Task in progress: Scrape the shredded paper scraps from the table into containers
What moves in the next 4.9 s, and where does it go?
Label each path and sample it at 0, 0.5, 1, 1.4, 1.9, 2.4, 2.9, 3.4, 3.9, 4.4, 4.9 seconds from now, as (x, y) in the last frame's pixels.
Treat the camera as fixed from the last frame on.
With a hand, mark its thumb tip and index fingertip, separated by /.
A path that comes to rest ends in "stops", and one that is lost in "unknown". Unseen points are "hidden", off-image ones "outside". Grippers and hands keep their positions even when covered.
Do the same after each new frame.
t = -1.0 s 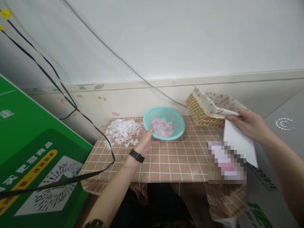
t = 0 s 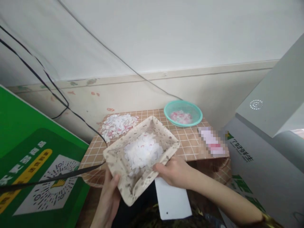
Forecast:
fabric-lined wicker basket: (142, 158) (123, 205) (132, 213) (136, 196) (138, 191) (134, 188) (130, 190) (127, 191) (126, 191) (124, 190) (124, 189)
white plastic scraper: (172, 198) outside (161, 129) (144, 133) (151, 130) (146, 139) (137, 147) (138, 147) (139, 148) (129, 153) (132, 150)
small clump of white paper scraps: (151, 129) (151, 129) (151, 129) (134, 139) (109, 166) (109, 166) (110, 166) (112, 165) (116, 161) (116, 165) (120, 158)
left hand: (119, 170)/(114, 157) (92, 224)/(94, 221) (112, 215)/(114, 214) (117, 199)/(123, 196) (120, 193)/(124, 186) (117, 188)/(122, 184) (112, 191)/(117, 184) (109, 194)/(115, 190) (107, 192)/(110, 191) (105, 184)/(109, 179) (106, 184)/(109, 183)
right hand: (158, 171)/(157, 172) (170, 206)/(165, 194) (166, 131)/(168, 131) (152, 134)/(150, 132) (157, 134)/(156, 131) (152, 142)/(152, 140) (144, 147)/(143, 146) (143, 147)/(145, 147) (144, 147)/(145, 146) (136, 154)/(134, 153) (139, 152)/(139, 150)

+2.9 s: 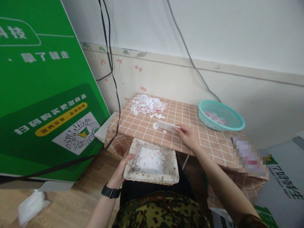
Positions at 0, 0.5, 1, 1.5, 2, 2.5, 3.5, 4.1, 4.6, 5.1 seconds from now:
fabric-lined wicker basket: (152, 162) (148, 162) (146, 161) (146, 159) stops
white plastic scraper: (168, 127) (169, 126) (170, 128) (160, 128) (164, 127) (168, 126) (164, 128) (169, 128) (160, 128) (165, 124)
small clump of white paper scraps: (156, 126) (153, 128) (153, 128) (149, 132) (152, 129) (154, 127) (151, 131) (151, 129) (150, 134) (149, 136)
left hand: (135, 155)/(138, 152) (131, 157)/(136, 156) (129, 154)/(131, 154) (131, 146)/(134, 144) (131, 146)/(134, 147) (130, 148)/(133, 149) (131, 148)/(134, 146) stops
right hand: (177, 128)/(174, 128) (177, 128)/(175, 130) (178, 128)/(176, 129) (168, 132)/(164, 130) (172, 130)/(170, 130) (177, 127)/(175, 128) (173, 129)/(173, 133) (175, 126)/(175, 129) (167, 124)/(171, 131) (173, 124)/(172, 127)

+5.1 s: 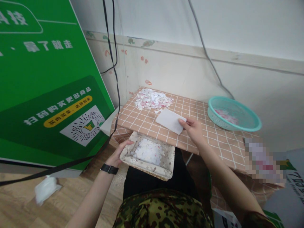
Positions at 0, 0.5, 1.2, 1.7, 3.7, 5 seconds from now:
white plastic scraper: (171, 121) (164, 127) (171, 118) (175, 113) (169, 107) (163, 109)
small clump of white paper scraps: (154, 132) (153, 134) (158, 124) (161, 118) (155, 111) (152, 120)
left hand: (134, 144)/(138, 141) (135, 143)/(139, 140) (133, 143)/(136, 144) (134, 142)/(135, 144) (131, 143)/(132, 144) (129, 144)/(132, 146)
right hand: (180, 121)/(178, 124) (172, 124)/(174, 129) unknown

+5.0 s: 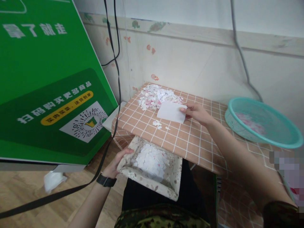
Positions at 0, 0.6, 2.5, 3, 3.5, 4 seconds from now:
white plastic scraper: (172, 112) (181, 122) (177, 128) (183, 140) (178, 139) (176, 119)
left hand: (130, 151)/(133, 153) (131, 152)/(134, 154) (131, 155)/(131, 153) (130, 157)/(131, 155) (130, 157)/(130, 155) (130, 155)/(131, 155)
right hand: (182, 109)/(181, 112) (191, 120)/(191, 123) (185, 127)/(185, 130) (193, 138)/(195, 142) (189, 139)/(190, 142) (186, 119)/(186, 122)

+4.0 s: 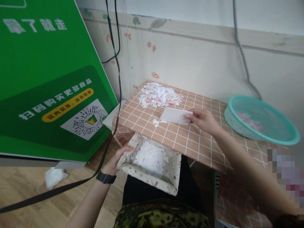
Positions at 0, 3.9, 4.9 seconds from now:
white plastic scraper: (176, 116) (172, 118) (168, 118)
right hand: (186, 116)/(186, 119) (181, 117)/(182, 119) (179, 119)/(178, 120)

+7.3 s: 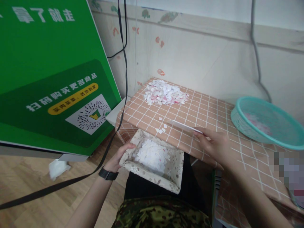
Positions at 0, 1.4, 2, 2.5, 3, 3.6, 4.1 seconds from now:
fabric-lined wicker basket: (153, 160) (151, 159) (151, 159) (151, 159) (152, 162) (167, 180) (167, 176)
white plastic scraper: (185, 127) (178, 121) (176, 123) (175, 136) (152, 134) (185, 116) (215, 111)
small clump of white paper scraps: (161, 129) (160, 119) (160, 124) (158, 134) hidden hidden hidden
left hand: (135, 146)/(135, 148) (133, 146)/(134, 147) (133, 144)/(136, 147) (133, 145)/(134, 148) (135, 150)/(135, 152) (147, 167)/(152, 157) (148, 163)/(152, 154)
right hand: (196, 133)/(193, 131) (187, 127)/(187, 128) (189, 125)/(185, 125) (190, 141)/(182, 138) (167, 148)/(158, 141) (192, 132)/(188, 122) (219, 120)/(216, 118)

